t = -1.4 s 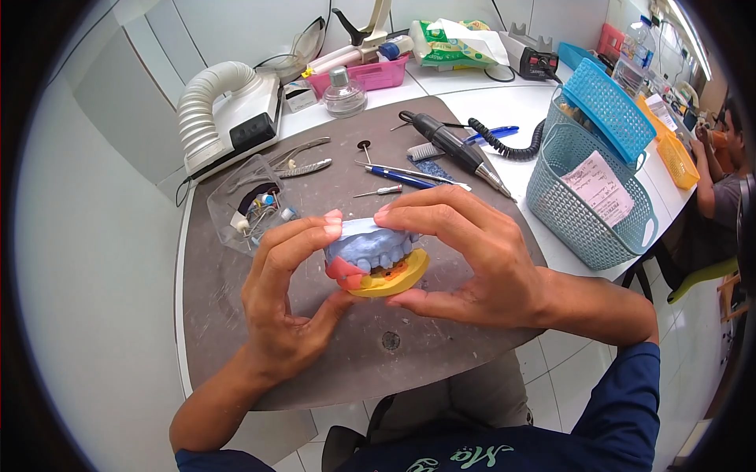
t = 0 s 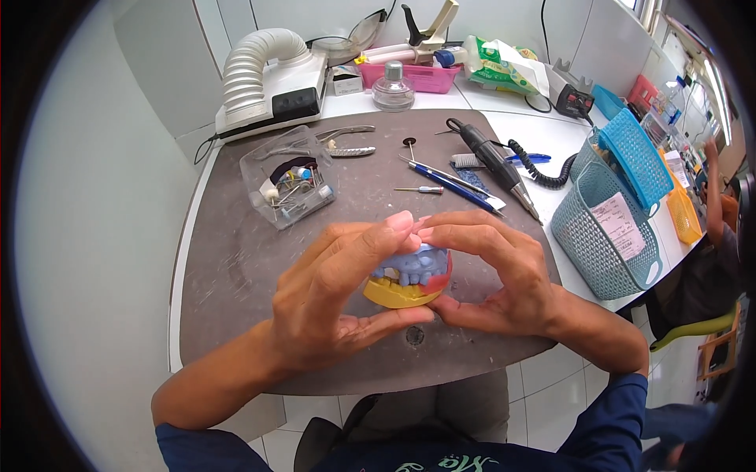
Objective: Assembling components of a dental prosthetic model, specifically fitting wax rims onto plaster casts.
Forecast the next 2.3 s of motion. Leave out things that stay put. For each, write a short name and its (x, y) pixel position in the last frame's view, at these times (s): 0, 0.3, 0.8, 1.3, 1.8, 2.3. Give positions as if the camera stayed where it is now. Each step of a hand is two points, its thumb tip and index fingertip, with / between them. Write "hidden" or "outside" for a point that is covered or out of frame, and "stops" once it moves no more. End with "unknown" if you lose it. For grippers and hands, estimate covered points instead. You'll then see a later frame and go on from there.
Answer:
blue and yellow dental cast with pink wax: (408, 276) (408, 272) (406, 272) (409, 272) (422, 243) (422, 241)
left hand: (427, 318)/(410, 223) (426, 316)/(398, 209) (428, 321)/(397, 212) (431, 323)/(403, 223) (422, 291)/(377, 200) (427, 284)/(395, 234)
right hand: (437, 296)/(425, 234) (437, 301)/(427, 231) (429, 306)/(421, 226) (433, 303)/(425, 229) (443, 279)/(443, 206) (446, 273)/(438, 205)

